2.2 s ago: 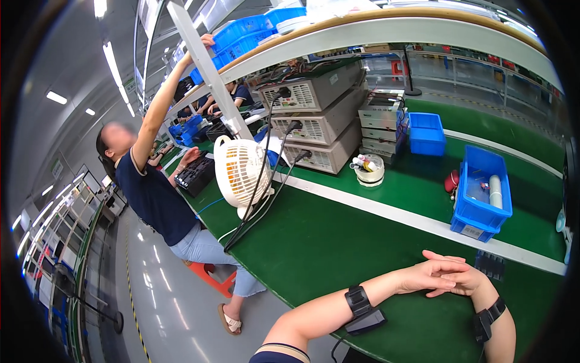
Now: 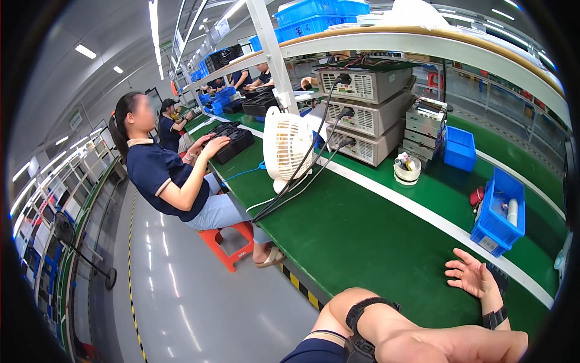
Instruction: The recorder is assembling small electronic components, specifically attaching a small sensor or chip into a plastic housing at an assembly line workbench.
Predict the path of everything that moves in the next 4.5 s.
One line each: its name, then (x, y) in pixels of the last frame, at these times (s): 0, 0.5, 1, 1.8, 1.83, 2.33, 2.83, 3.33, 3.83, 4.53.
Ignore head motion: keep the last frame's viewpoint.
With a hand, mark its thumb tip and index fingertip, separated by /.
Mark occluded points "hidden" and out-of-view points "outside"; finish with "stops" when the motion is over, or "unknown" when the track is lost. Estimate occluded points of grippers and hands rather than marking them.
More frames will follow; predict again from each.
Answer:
black plastic parts tray: (230, 137) (230, 137) (230, 137) (230, 137) (230, 137) (230, 137) (230, 137) (230, 137) (230, 137) (289, 188)

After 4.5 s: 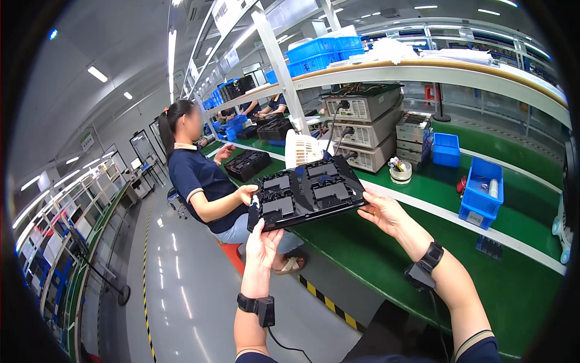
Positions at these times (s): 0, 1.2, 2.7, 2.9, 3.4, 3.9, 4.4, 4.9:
black plastic parts tray: (305, 192) (426, 289) (402, 245) (390, 237) (407, 231) stops
flat dark L-shaped component: (322, 170) (322, 170) (322, 170) (322, 170) (416, 226) (434, 227) (485, 255) (486, 250)
left hand: (260, 220)/(268, 215) (363, 271)/(369, 272) (350, 257)/(352, 240) (354, 215)/(352, 210) (414, 212)/(408, 213) (419, 225)/(421, 215) (467, 259)/(468, 256) (464, 262)/(464, 256)
right hand: (366, 194)/(360, 191) (470, 296)/(473, 280) (444, 280)/(443, 263) (431, 291)/(426, 273) (419, 315)/(409, 297) (444, 273)/(440, 265) (467, 265)/(468, 260) (472, 259)/(471, 255)

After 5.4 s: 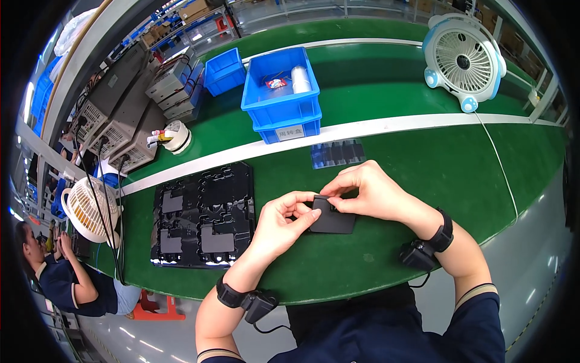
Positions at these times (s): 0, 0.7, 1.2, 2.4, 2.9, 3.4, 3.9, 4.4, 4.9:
flat dark L-shaped component: (331, 218) (333, 221) (332, 223) (337, 227) (325, 209) (324, 209) (323, 206) (326, 209) (332, 217)
left hand: (319, 213)/(318, 197) (319, 215)/(319, 203) (318, 212)/(317, 202) (326, 216)/(328, 214) (317, 203)/(319, 200) (317, 204)/(314, 205) (301, 188)/(308, 186) (315, 203)/(311, 185) (320, 212)/(320, 192)
right hand: (336, 200)/(324, 193) (344, 197)/(338, 190) (339, 189)/(335, 182) (343, 221)/(344, 212) (328, 209)/(329, 200) (322, 209)/(323, 199) (322, 200)/(326, 195) (324, 194)/(323, 191) (330, 196)/(326, 194)

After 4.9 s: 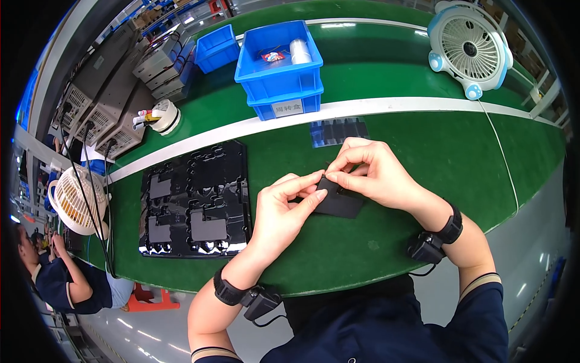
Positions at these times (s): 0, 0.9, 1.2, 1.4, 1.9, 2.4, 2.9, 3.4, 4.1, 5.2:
flat dark L-shaped component: (338, 201) (332, 186) (332, 187) (332, 187) (332, 193) (327, 199) (329, 191) (338, 188) (329, 186) (314, 190)
left hand: (322, 194)/(321, 173) (315, 183)/(312, 168) (318, 185)/(314, 169) (318, 185)/(314, 169) (316, 182)/(313, 169) (314, 180)/(310, 179) (301, 169)/(309, 167) (319, 185)/(315, 161) (311, 180)/(306, 158) (293, 181)/(276, 150)
right hand: (334, 177)/(329, 175) (331, 166)/(328, 163) (328, 168)/(326, 165) (328, 168)/(327, 165) (324, 178)/(323, 172) (318, 190)/(323, 187) (322, 179)/(325, 169) (332, 160)/(326, 167) (325, 177)/(323, 162) (353, 154)/(345, 140)

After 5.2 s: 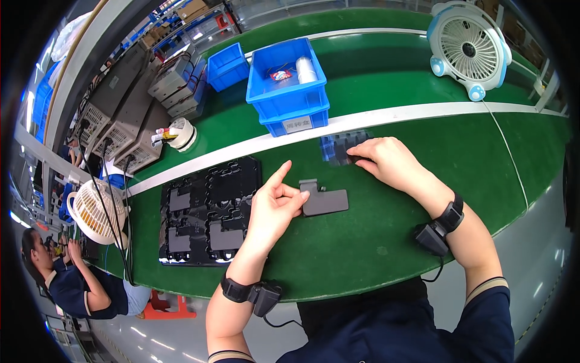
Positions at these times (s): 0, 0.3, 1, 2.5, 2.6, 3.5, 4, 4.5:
clear plastic film sheet: (344, 147) (346, 148) (328, 174) (374, 228) stops
small blue film strip: hidden hidden (317, 175) (296, 164) stops
left hand: (305, 193)/(289, 164) (295, 196)/(281, 163) (307, 179)/(306, 169) (313, 219)/(300, 184) (317, 218)/(306, 187) (324, 207)/(323, 187) (324, 205)/(321, 187) (322, 201)/(318, 184)
right hand: (361, 165)/(353, 152) (365, 163)/(358, 153) (348, 180)/(344, 172) (342, 219)/(333, 190) (339, 218)/(332, 192) (333, 196)/(330, 195) (332, 194)/(328, 195) (328, 192)/(327, 194)

